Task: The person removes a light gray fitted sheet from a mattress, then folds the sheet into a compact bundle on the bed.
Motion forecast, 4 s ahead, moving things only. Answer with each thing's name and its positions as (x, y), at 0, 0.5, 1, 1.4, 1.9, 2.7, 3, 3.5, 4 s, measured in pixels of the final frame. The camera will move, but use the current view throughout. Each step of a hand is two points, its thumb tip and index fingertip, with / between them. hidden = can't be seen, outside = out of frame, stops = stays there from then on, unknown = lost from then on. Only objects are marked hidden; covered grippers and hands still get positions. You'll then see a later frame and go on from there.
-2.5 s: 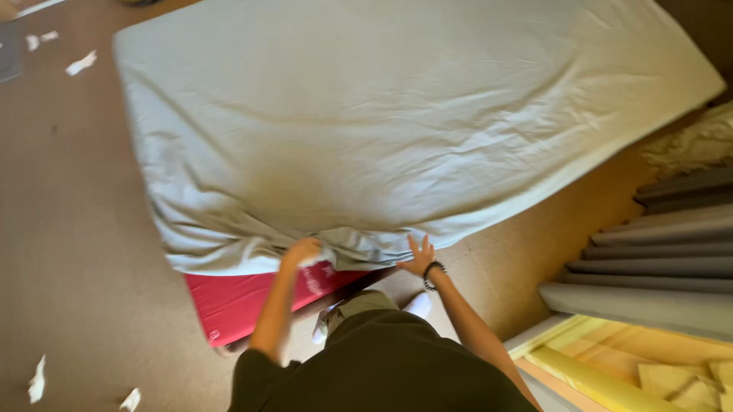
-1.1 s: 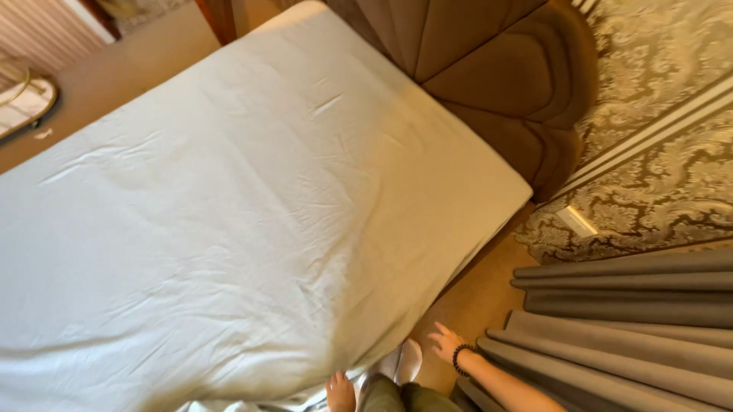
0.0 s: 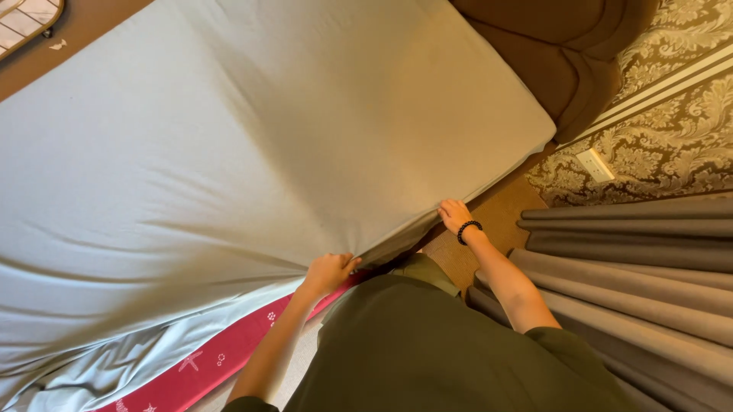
light gray fitted sheet: (252, 166) (257, 152) (262, 140) (268, 143) (277, 128) (304, 103) (315, 80) (315, 83) (313, 103)
left hand: (360, 260)/(349, 267) (415, 240)/(399, 203) (410, 205)/(406, 200) (398, 201)/(399, 193) (408, 207)/(406, 199) (518, 182)/(521, 128) (572, 106)/(594, 65) (520, 123)/(530, 113) (528, 124)/(538, 119)
right hand: (439, 209)/(440, 208) (451, 186)/(454, 197) (416, 181)/(421, 184) (509, 144)/(508, 134) (514, 153)/(525, 147) (553, 137)/(538, 143) (607, 60)/(588, 71) (568, 101)/(544, 100) (558, 126)/(529, 135)

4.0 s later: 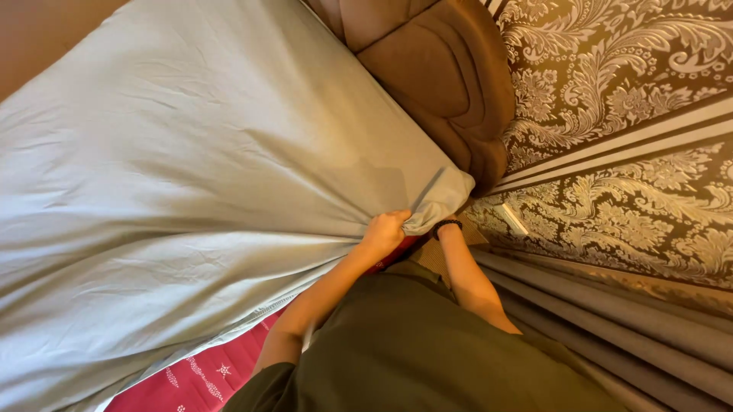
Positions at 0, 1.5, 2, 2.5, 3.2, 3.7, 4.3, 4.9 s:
light gray fitted sheet: (195, 189) (215, 188) (211, 187) (223, 157) (223, 156) (196, 153) (173, 195) (0, 338)
left hand: (396, 224)/(408, 218) (405, 242)/(404, 229) (404, 210)/(413, 206) (440, 198)/(446, 188) (480, 176)/(478, 176) (448, 123)/(449, 124) (321, 240)/(308, 229) (278, 313)/(270, 315)
right hand: (456, 196)/(432, 201) (427, 209)/(426, 224) (435, 202)/(429, 210) (461, 208)/(469, 201) (468, 202)/(482, 195) (483, 110)/(481, 105) (361, 198)/(365, 183) (330, 251)/(325, 238)

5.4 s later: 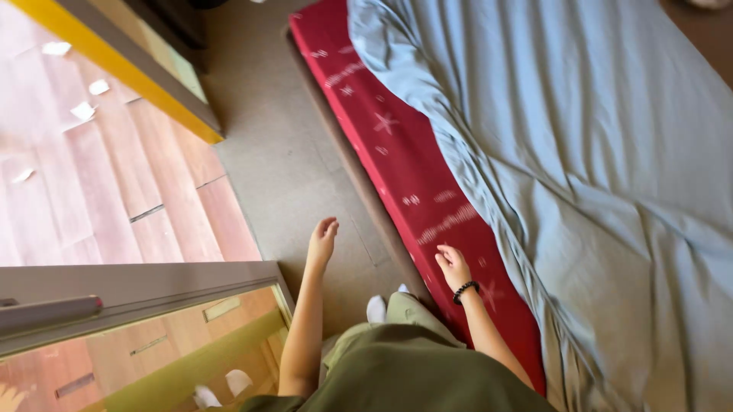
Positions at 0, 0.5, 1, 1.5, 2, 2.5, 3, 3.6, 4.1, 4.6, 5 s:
light gray fitted sheet: (596, 183) (596, 183) (596, 183) (596, 183) (596, 183) (596, 183) (596, 183) (596, 183) (596, 183) (524, 21) (507, 60)
left hand: (337, 222)/(337, 218) (256, 160)/(259, 158) (190, 67)/(195, 72) outside outside outside outside outside outside outside outside
right hand: (437, 254)/(439, 246) (366, 134)/(366, 134) (302, 50)/(304, 51) outside outside outside outside outside outside outside outside

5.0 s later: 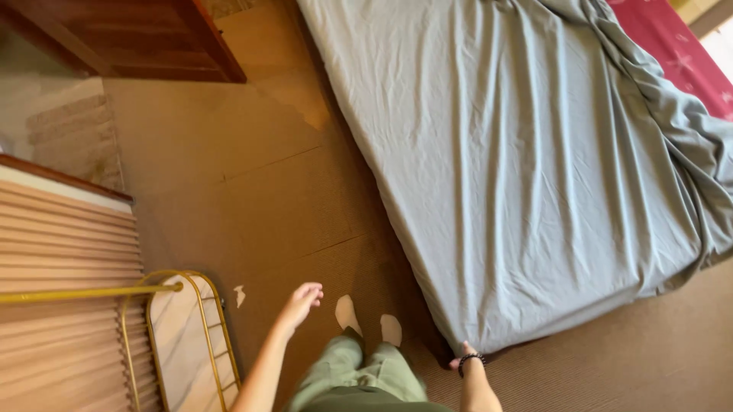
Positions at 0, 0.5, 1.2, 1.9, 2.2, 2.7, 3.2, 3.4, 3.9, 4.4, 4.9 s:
light gray fitted sheet: (521, 154) (520, 167) (533, 167) (428, 146) (421, 102) (417, 71) (423, 45) (421, 16) (427, 27) outside outside
left hand: (317, 289)/(322, 287) (341, 282)/(345, 280) (448, 259)/(457, 264) (445, 256)/(446, 256) (434, 233)/(432, 239) (352, 194)/(353, 188) (305, 157)/(310, 158) (299, 143)/(302, 143) (314, 168)/(320, 166) (319, 71)/(335, 83) (321, 55)/(325, 63)
right hand: (464, 331)/(462, 348) (458, 347)/(453, 352) (491, 336)/(496, 356) (501, 280)/(506, 305) (430, 235)/(428, 225) (423, 182)/(427, 172) (353, 164)/(347, 157) (358, 171)/(342, 166) (361, 172)/(366, 175) (358, 29)/(362, 41) outside

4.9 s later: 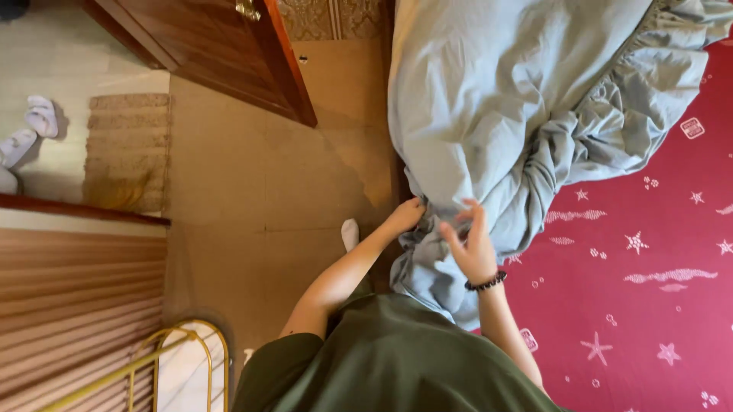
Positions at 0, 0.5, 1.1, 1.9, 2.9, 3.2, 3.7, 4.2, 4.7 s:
light gray fitted sheet: (515, 120) (530, 97) outside (545, 51) (546, 54) (540, 49) outside outside (555, 60)
left hand: (425, 207)/(425, 211) (424, 212)/(419, 215) (413, 74)/(413, 95) (409, 23)/(400, 25) (393, 9)/(393, 14) outside/(398, 10) outside outside (464, 56)/(467, 57)
right hand: (447, 228)/(457, 210) (413, 191)/(417, 194) (478, 2)/outside (480, 25)/(491, 15) (453, 62)/(459, 60) (449, 71)/(452, 70) outside outside (498, 75)/(502, 80)

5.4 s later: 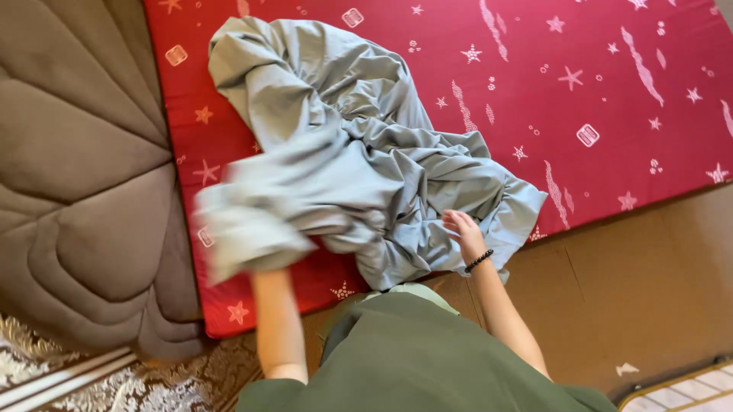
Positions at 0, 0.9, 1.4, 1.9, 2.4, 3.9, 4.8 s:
light gray fitted sheet: (355, 166) (341, 184) (344, 194) (396, 183) (485, 221) (711, 219) outside
left hand: (301, 213)/(299, 199) (325, 259)/(335, 257) (397, 296)/(401, 293) (471, 388)/(470, 380) (538, 320)/(525, 302) outside outside
right hand: (455, 214)/(447, 212) (474, 259)/(474, 268) (464, 217)/(464, 220) (476, 216)/(464, 224) (622, 291)/(597, 292) outside outside

